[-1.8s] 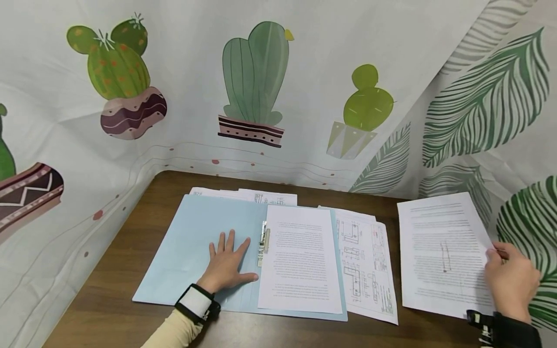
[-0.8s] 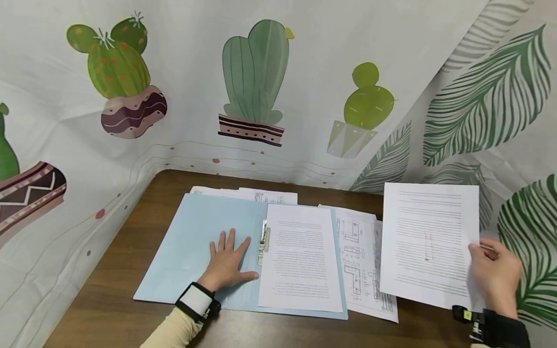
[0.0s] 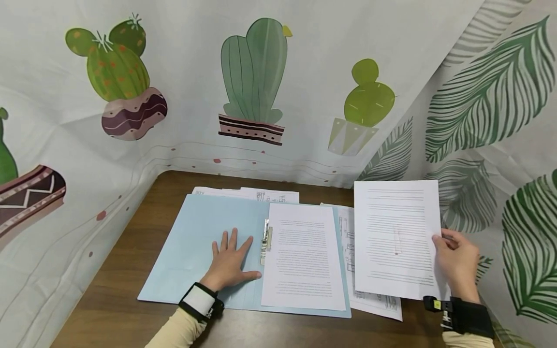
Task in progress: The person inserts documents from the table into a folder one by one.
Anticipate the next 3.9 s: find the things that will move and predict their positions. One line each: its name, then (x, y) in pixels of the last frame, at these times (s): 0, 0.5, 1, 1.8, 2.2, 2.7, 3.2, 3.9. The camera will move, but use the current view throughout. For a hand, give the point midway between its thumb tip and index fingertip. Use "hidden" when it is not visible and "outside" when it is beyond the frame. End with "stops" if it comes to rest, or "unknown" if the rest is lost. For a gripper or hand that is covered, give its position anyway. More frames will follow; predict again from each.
text sheet with red line diagram: (398, 239) (382, 238) (363, 240) (336, 243) (324, 247) (313, 250) (308, 251) (305, 251)
right hand: (435, 234) (414, 233) (392, 232) (364, 234) (352, 235) (341, 239) (335, 240) (332, 242)

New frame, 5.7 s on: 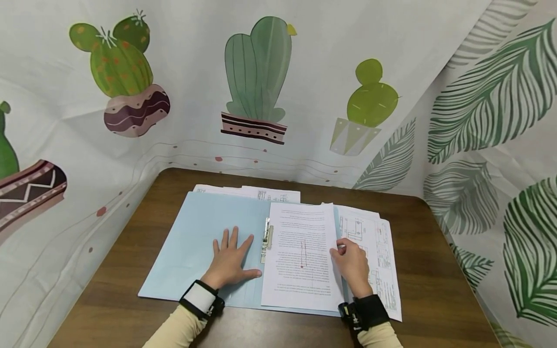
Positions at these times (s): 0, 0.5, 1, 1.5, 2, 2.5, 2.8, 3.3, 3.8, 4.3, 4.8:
right hand: (329, 247) (329, 248) (329, 248) (329, 247) (331, 246) (331, 246) (333, 245) (334, 239) (360, 232) (385, 235) (401, 238)

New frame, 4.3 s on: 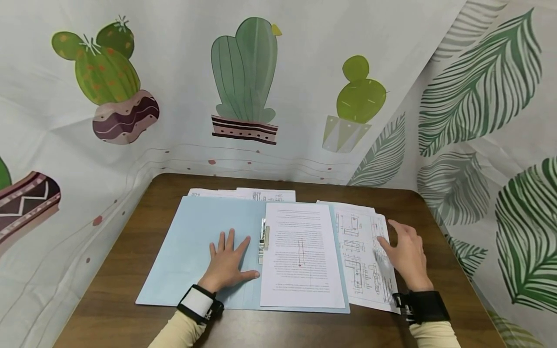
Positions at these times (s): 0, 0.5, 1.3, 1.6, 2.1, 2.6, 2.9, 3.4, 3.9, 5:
right hand: (380, 230) (396, 233) (410, 232) (409, 227) (393, 232) (383, 234) (379, 235) (376, 236) (379, 241) (382, 240)

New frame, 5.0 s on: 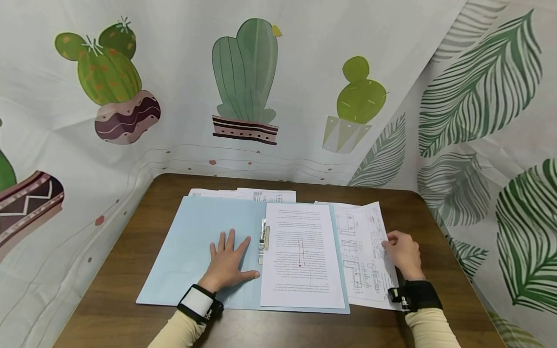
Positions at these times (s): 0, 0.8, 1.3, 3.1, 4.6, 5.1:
technical drawing sheet: (361, 254) (383, 247) (403, 241) (343, 240) (305, 251) (301, 251)
right hand: (382, 240) (415, 233) (442, 230) (373, 226) (332, 234) (328, 235)

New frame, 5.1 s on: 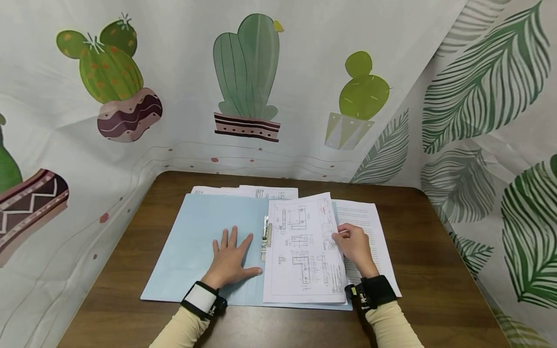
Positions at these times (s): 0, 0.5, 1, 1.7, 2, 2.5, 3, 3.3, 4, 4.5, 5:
right hand: (330, 232) (329, 233) (329, 235) (328, 232) (328, 232) (328, 232) (339, 224) (350, 222) (377, 222) (393, 224) (396, 225)

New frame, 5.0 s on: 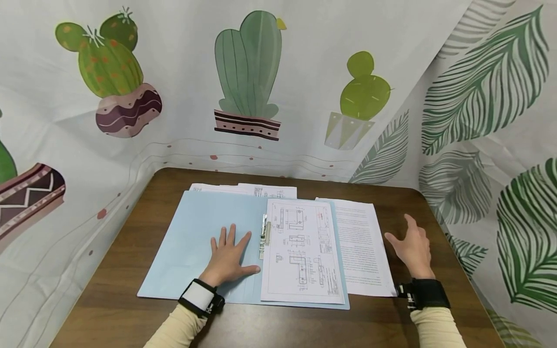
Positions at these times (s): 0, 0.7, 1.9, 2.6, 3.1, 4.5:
plain text sheet: (358, 246) (358, 246) (357, 246) (356, 244) (356, 244) (394, 224)
right hand: (394, 225) (382, 230) (370, 233) (375, 231) (375, 234) (432, 216)

